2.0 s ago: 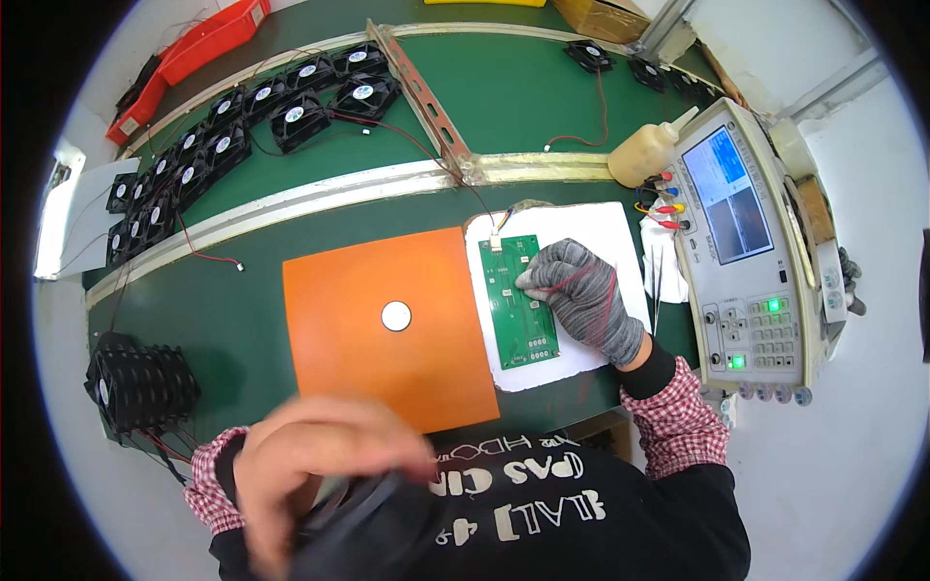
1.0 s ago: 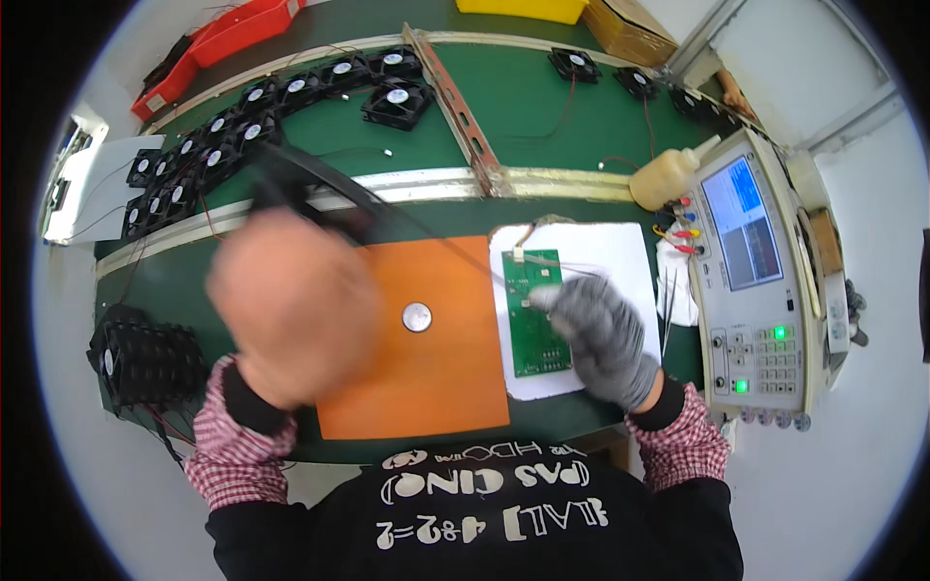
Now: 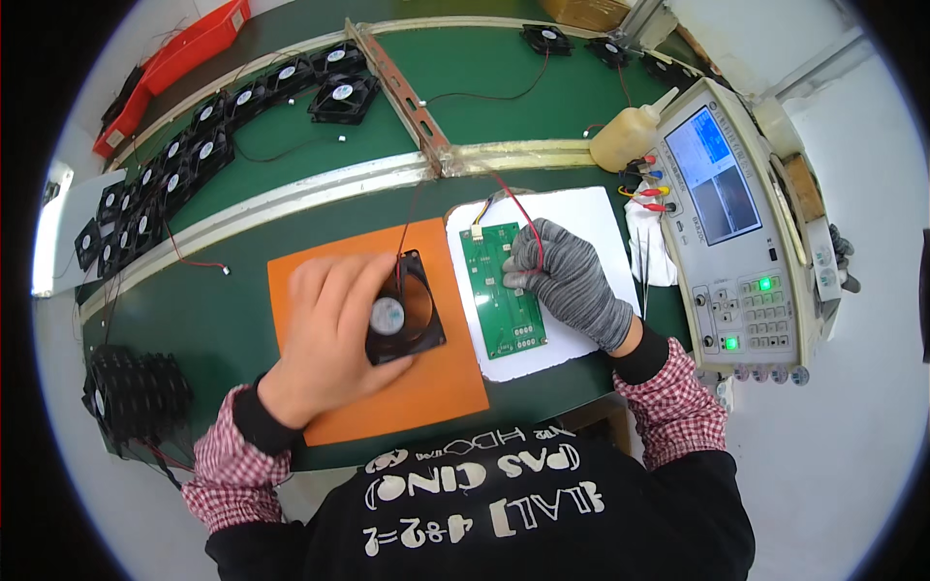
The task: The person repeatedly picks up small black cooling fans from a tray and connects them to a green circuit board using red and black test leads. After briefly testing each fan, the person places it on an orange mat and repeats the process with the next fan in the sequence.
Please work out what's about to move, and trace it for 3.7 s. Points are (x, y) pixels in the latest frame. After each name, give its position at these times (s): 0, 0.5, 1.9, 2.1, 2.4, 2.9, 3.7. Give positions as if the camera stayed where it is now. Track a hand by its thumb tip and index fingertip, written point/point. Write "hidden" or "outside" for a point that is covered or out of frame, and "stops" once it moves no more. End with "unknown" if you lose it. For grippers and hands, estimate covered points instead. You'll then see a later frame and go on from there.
small black cooling fan: (395, 309) (366, 456) (558, 50) stops
small black cooling fan: (288, 76) (288, 76) (342, 292) (395, 321) (394, 322) (304, 508) (529, 31)
small black cooling fan: (343, 97) (343, 97) (343, 97) (343, 97) (343, 97) (343, 97) (363, 131)
left hand: (400, 344)/(392, 270) (374, 515)/(368, 390) (337, 333)/(322, 252) (399, 386)/(401, 269) (417, 371)/(399, 270) (322, 507)/(352, 488) (389, 150)/(368, 92)
right hand: (509, 281)/(514, 264) (511, 281)/(514, 267) (523, 275)/(521, 259) (516, 278)/(517, 266) (517, 283)/(516, 268) (513, 289)/(515, 272) (529, 274)/(541, 251)

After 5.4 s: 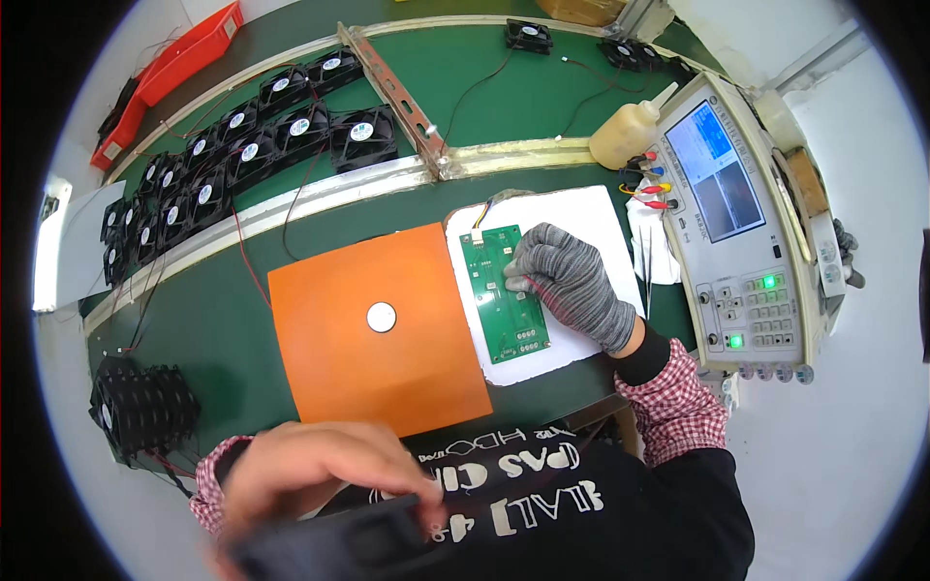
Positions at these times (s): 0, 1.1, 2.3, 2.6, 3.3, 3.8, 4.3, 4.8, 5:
small black cooling fan: (334, 543) (562, 44) stops
small black cooling fan: (363, 138) (499, 371) (402, 308) (407, 312) (353, 412) (582, 45) stops
small black cooling fan: (302, 131) (302, 131) (302, 131) (302, 131) (302, 131) (388, 120) (223, 212) (408, 305) (407, 307)
left hand: (277, 469)/(402, 475) (473, 372)/(531, 351) (366, 287)/(391, 232) (415, 357)/(418, 259) (344, 411)/(307, 313) (407, 155)/(394, 92) (272, 244)/(215, 165) (415, 363)/(423, 252) (416, 359)/(420, 252)
right hand: (517, 285)/(519, 272) (519, 291)/(515, 242) (521, 283)/(525, 267) (515, 287)/(524, 270) (515, 286)/(528, 272) (535, 262)/(550, 226) (551, 263)/(541, 248) (523, 276)/(521, 266) (525, 279)/(519, 271)

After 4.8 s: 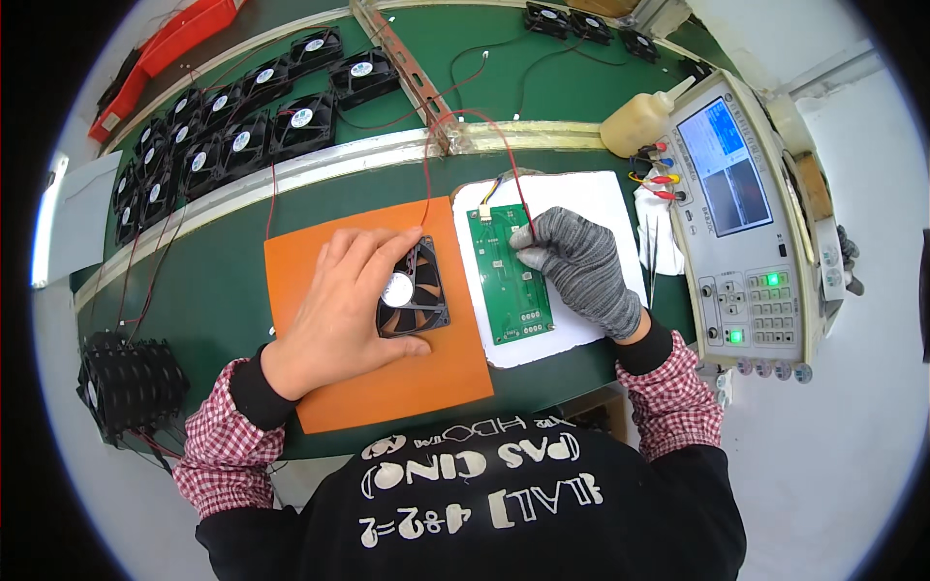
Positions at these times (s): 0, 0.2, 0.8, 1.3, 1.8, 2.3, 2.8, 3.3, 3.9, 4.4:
small black cooling fan: (403, 288) (402, 290) (239, 538) (356, 466) (529, 11) stops
small black cooling fan: (304, 123) (304, 123) (304, 123) (304, 123) (328, 122) (260, 185) (246, 173) (391, 297) (398, 307) (244, 544)
left hand: (408, 349)/(418, 231) (409, 345)/(415, 231) (226, 514)/(350, 520) (283, 362)/(222, 323) (341, 181)/(359, 95) (284, 246)/(313, 211) (222, 216)/(275, 160) (346, 290)/(396, 254) (411, 344)/(407, 254) (159, 465)/(342, 542)
right hand: (522, 259)/(520, 249) (524, 261)/(518, 253) (523, 262)/(519, 250) (515, 265)/(514, 248) (542, 240)/(558, 198) (551, 259)/(534, 245) (552, 365)/(535, 371) (519, 259)/(520, 245) (518, 262)/(513, 249) (519, 265)/(518, 253)

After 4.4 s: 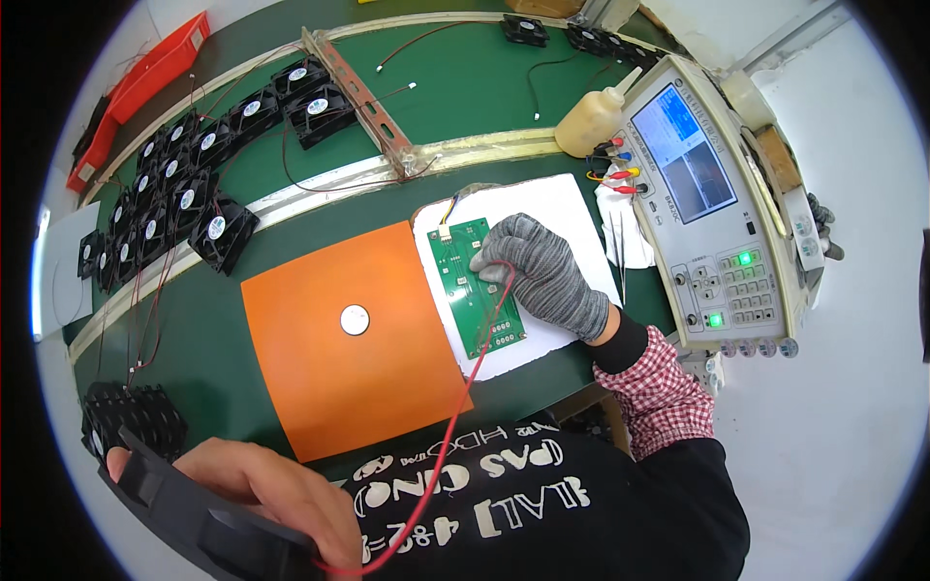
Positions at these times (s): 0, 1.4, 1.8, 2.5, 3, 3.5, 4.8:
small black cooling fan: (211, 520) (489, 41) stops
small black cooling fan: (222, 232) (308, 255) (366, 309) (373, 536) (314, 451) (506, 32) (506, 32)
small black cooling fan: (320, 113) (320, 113) (320, 113) (320, 113) (320, 113) (346, 108) (363, 350)
left hand: (154, 473)/(314, 541) (305, 313)/(301, 307) (390, 363)/(371, 257) (311, 548)/(332, 478) (360, 446)/(257, 370) (346, 149)/(338, 140) (377, 389)/(349, 306)
right hand: (486, 277)/(483, 265) (497, 262)/(492, 253) (478, 284)/(493, 263) (477, 286)/(490, 268) (476, 283)/(488, 268) (512, 248)/(521, 219) (481, 282)/(485, 265)

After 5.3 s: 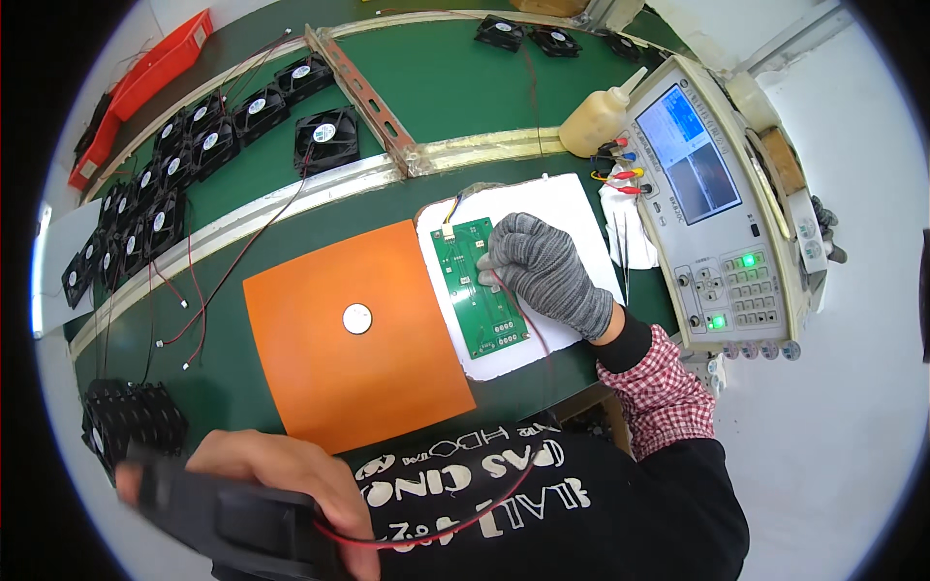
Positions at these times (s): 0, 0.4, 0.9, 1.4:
small black cooling fan: (232, 520) (433, 109) (448, 29) (448, 29)
small black cooling fan: (327, 139) (377, 194) (432, 252) (338, 309)
left hand: (189, 504)/(326, 487) (415, 173)/(379, 64) (472, 295)/(419, 156) (309, 257)/(309, 238)
right hand: (485, 282)/(490, 268) (495, 273)/(496, 260) (454, 361)/(443, 331) (491, 268)/(481, 248)

